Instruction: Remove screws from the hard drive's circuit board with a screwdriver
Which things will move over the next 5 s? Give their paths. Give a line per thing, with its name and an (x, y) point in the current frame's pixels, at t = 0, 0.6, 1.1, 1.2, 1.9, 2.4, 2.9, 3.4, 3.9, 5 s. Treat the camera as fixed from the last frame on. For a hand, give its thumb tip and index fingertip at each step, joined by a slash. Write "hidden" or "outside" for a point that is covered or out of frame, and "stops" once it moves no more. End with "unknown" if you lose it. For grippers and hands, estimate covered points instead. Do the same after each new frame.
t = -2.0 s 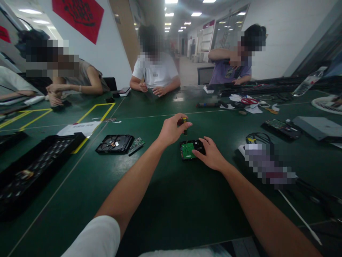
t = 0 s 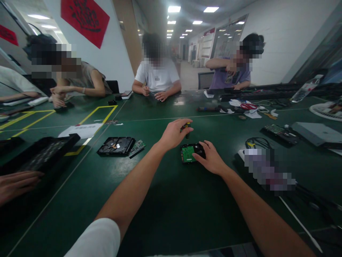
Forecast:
yellow and black screwdriver: (186, 126) (189, 130) (189, 134) (189, 132) (188, 133) (187, 135) (187, 131) stops
left hand: (192, 128)/(194, 122) (195, 132)/(201, 126) (193, 126)/(197, 124) (191, 124)/(196, 124) (193, 125)/(195, 127) (194, 126)/(189, 127) (189, 122)/(192, 125) (194, 125)/(191, 126) (191, 123)/(193, 126) (191, 123)/(193, 122)

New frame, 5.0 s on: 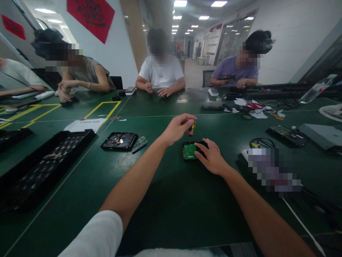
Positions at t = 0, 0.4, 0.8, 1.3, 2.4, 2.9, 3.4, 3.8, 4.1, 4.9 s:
left hand: (195, 121)/(197, 120) (199, 126)/(193, 124) (195, 119)/(198, 122) (201, 126)/(196, 127) (200, 126)/(196, 125) (197, 120)/(199, 123) (197, 122)/(197, 122) stops

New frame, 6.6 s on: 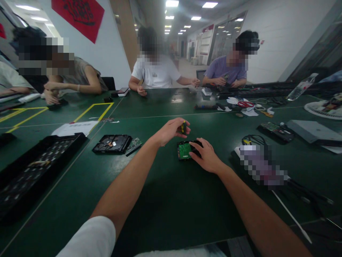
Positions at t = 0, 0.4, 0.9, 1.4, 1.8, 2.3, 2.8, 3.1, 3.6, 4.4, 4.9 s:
left hand: (185, 118)/(189, 125) (188, 121)/(189, 127) (186, 118)/(190, 127) (185, 120)/(189, 129) (186, 121)/(189, 131) (187, 122)/(190, 131) (188, 119)/(189, 130) (183, 119)/(188, 129) (189, 121)/(190, 133) stops

